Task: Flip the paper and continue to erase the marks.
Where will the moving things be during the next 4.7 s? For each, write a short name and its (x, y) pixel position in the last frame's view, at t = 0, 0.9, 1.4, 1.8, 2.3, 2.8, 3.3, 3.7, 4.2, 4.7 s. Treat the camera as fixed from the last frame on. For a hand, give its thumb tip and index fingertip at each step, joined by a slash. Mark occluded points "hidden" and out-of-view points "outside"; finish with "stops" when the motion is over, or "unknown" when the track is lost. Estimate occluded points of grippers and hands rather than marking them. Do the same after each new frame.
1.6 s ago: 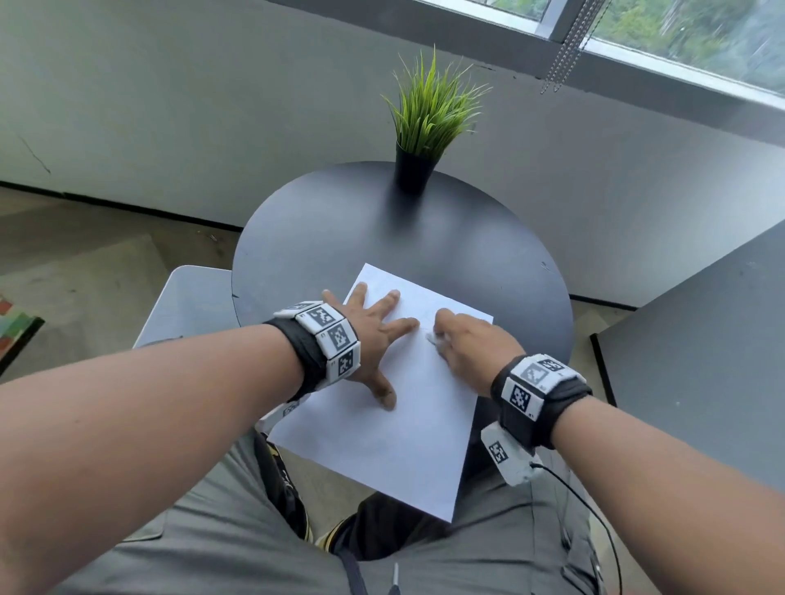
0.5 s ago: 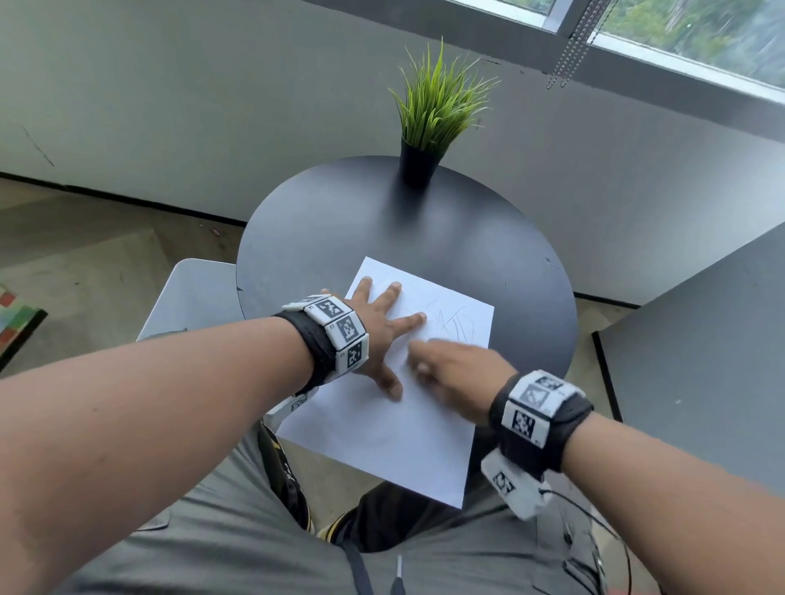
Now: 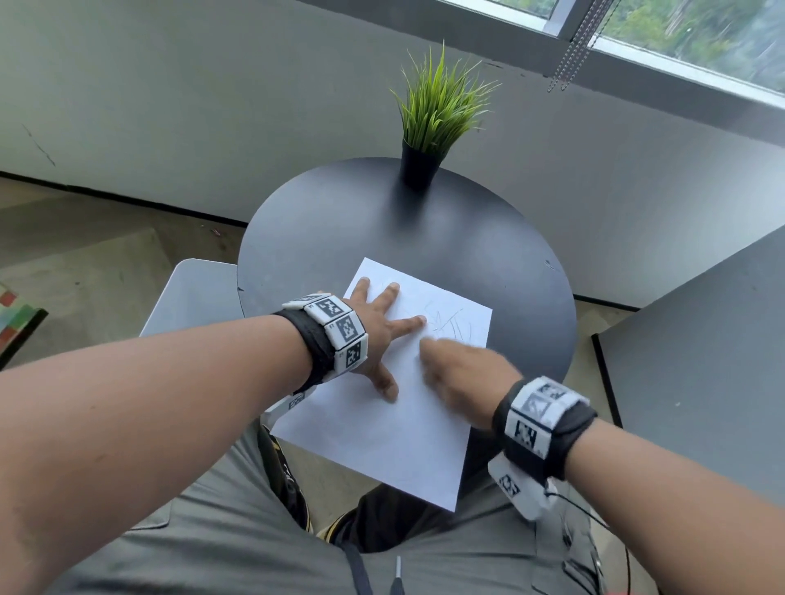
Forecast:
white sheet of paper: (395, 377) (391, 374) (383, 376) (381, 375) (376, 373) (370, 373) (367, 372) stops
small white eraser: hidden hidden (447, 341) (446, 347) (445, 354) (447, 357) (449, 359) (450, 361) (450, 364) hidden
left hand: (401, 398)/(425, 314) (410, 409)/(422, 317) (395, 408)/(426, 314) (390, 409)/(428, 317) (378, 408)/(426, 319) (396, 417)/(421, 324) (395, 418)/(433, 324) (397, 415)/(439, 329) (407, 411)/(437, 329) (413, 413)/(433, 325)
right hand: (431, 368)/(435, 365) (422, 377)/(424, 371) (452, 343)/(458, 342) (434, 370)/(434, 363) (449, 359)/(451, 355) (451, 362)/(450, 357) (439, 379)/(439, 374) (456, 367)/(462, 367) (451, 363)/(463, 366) (430, 391)/(437, 388)

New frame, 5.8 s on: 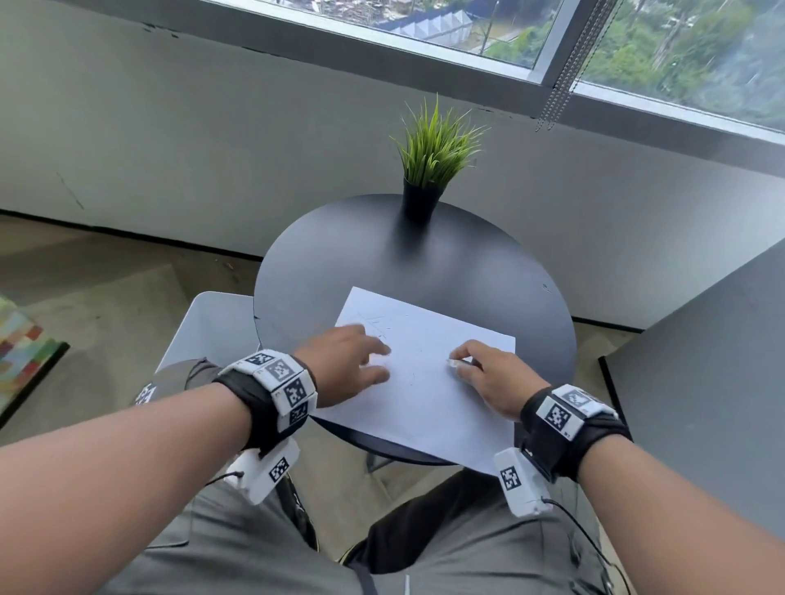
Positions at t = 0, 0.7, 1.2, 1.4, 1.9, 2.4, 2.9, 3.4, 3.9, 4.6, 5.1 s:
white sheet of paper: (421, 378) (462, 420) (461, 422) (462, 424) (462, 422) (462, 420) (465, 420) (466, 418) stops
small white eraser: (456, 364) (408, 359) hidden hidden hidden hidden (412, 341) (416, 349) (420, 356) stops
left hand: (389, 369)/(391, 345) (394, 406)/(376, 340) (386, 416)/(389, 331) (386, 416)/(387, 331) (388, 416)/(389, 330) (388, 415)/(387, 331) (393, 416)/(390, 330) (391, 414)/(392, 333) (396, 417)/(394, 331) (402, 419)/(402, 336) (403, 420)/(401, 336)
right hand: (455, 362)/(453, 361) (407, 360)/(407, 355) (387, 384)/(387, 369) (391, 366)/(387, 344) (400, 348)/(408, 343) (379, 391)/(385, 379) (416, 340)/(426, 341) (379, 396)/(386, 385) (420, 352)/(432, 353) (397, 388)/(400, 376) (426, 353)/(436, 354)

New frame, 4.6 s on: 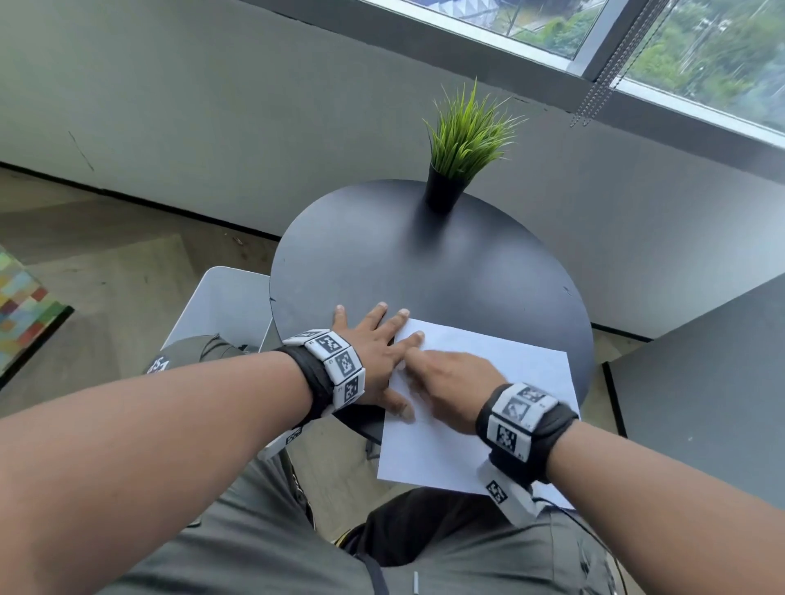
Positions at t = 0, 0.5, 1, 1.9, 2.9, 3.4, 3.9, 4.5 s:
small white eraser: (438, 350) (438, 349) hidden hidden (472, 349) (449, 377) (444, 371) (438, 363)
left hand: (417, 413)/(419, 328) (417, 414)/(419, 328) (417, 418)/(419, 329) (416, 422)/(419, 331) (417, 409)/(419, 330) (411, 436)/(420, 332) stops
right hand: (414, 382)/(416, 370) (445, 348)/(455, 350) (414, 389)/(417, 380) (443, 368)/(453, 368) (474, 345)/(490, 352) (457, 383)/(463, 380) (435, 394)/(444, 392) (441, 366)/(453, 367)

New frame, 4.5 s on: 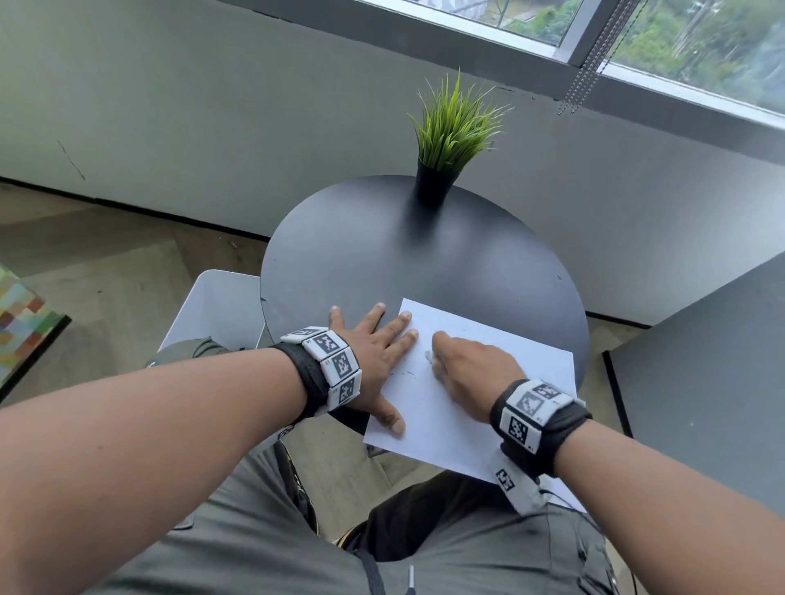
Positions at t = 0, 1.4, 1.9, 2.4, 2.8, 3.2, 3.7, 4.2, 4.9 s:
small white eraser: (430, 357) (452, 360) (454, 356) (456, 351) (442, 379) hidden hidden hidden (416, 365)
right hand: (433, 360)/(445, 360) (458, 357)/(466, 358) (428, 404)/(425, 400) (459, 351)/(472, 352) (449, 381)/(458, 380) (460, 373)/(470, 374) (433, 387)/(443, 383) (418, 388)/(422, 377) (418, 364)/(424, 352)

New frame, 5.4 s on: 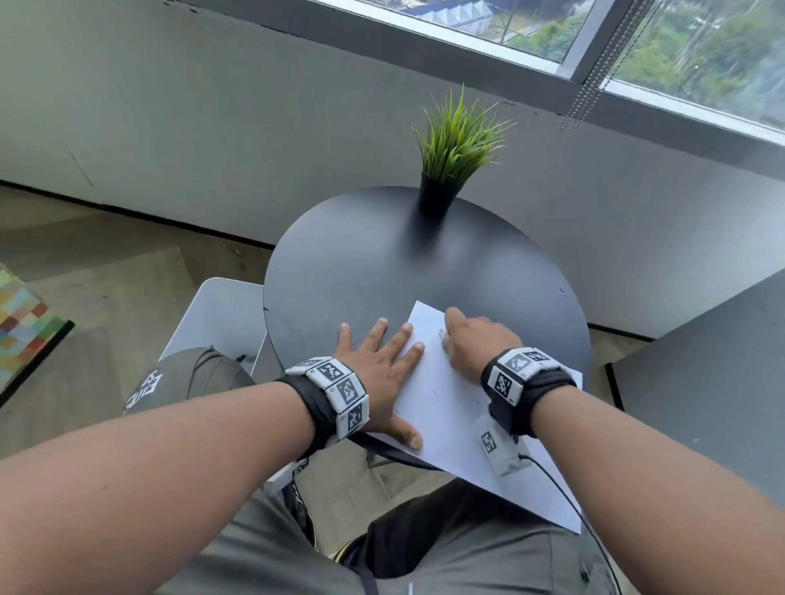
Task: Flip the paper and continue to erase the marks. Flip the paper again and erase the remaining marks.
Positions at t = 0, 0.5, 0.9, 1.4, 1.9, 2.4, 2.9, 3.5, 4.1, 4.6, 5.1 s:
white sheet of paper: (482, 406) (479, 423) (482, 422) (479, 424) (461, 408) (444, 387) (430, 383) (459, 252) (452, 275) (421, 344) (429, 374)
small white eraser: (443, 335) (434, 367) (439, 354) (446, 339) (517, 339) (553, 367) (544, 368) (552, 371) (552, 371) (544, 368) (529, 329)
left hand: (423, 443)/(417, 342) (433, 401)/(419, 315) (430, 399)/(417, 313) (432, 403)/(415, 314) (421, 393)/(402, 313) (391, 347)/(377, 304) (358, 325)/(357, 318) (348, 262)/(361, 222) (367, 274)/(374, 274) (342, 327)/(334, 295) (360, 374)/(360, 348)
right hand: (449, 335)/(458, 333) (435, 365)/(449, 365) (413, 373)/(418, 342) (450, 339)/(459, 339) (519, 336)/(530, 342) (559, 377)/(554, 365) (529, 373)/(539, 360) (541, 288)/(545, 288) (529, 329)/(528, 331) (537, 381)/(533, 358) (518, 336)/(532, 331)

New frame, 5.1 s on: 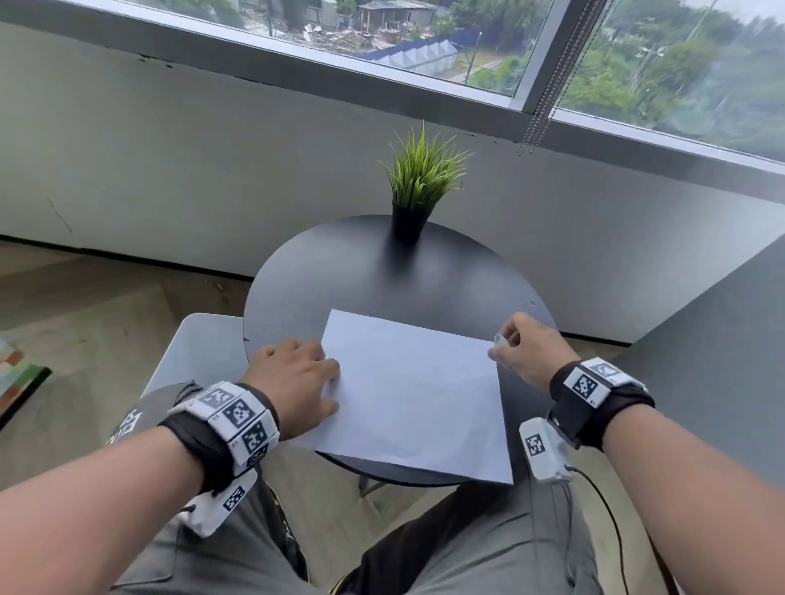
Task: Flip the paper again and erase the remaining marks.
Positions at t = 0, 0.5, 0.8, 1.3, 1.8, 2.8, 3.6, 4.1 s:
white sheet of paper: (408, 393) (410, 398) (411, 406) (410, 407) (410, 411) (412, 412) (415, 399) (420, 400)
small white eraser: (499, 341) (388, 353) (372, 381) (373, 361) (371, 368) (369, 384) (395, 383) (378, 436)
left hand: (341, 397)/(340, 372) (378, 414)/(360, 333) (374, 424)/(364, 340) (373, 425)/(363, 341) (374, 426)/(363, 341) (375, 424)/(364, 340) (384, 439)/(378, 344) (385, 440)/(378, 344)
right hand: (491, 349)/(504, 344) (387, 352)/(401, 346) (370, 377)/(383, 373) (374, 360)/(383, 357) (361, 404)/(369, 397) (374, 380)/(385, 377) (395, 381)/(408, 382) (383, 427)/(393, 426)

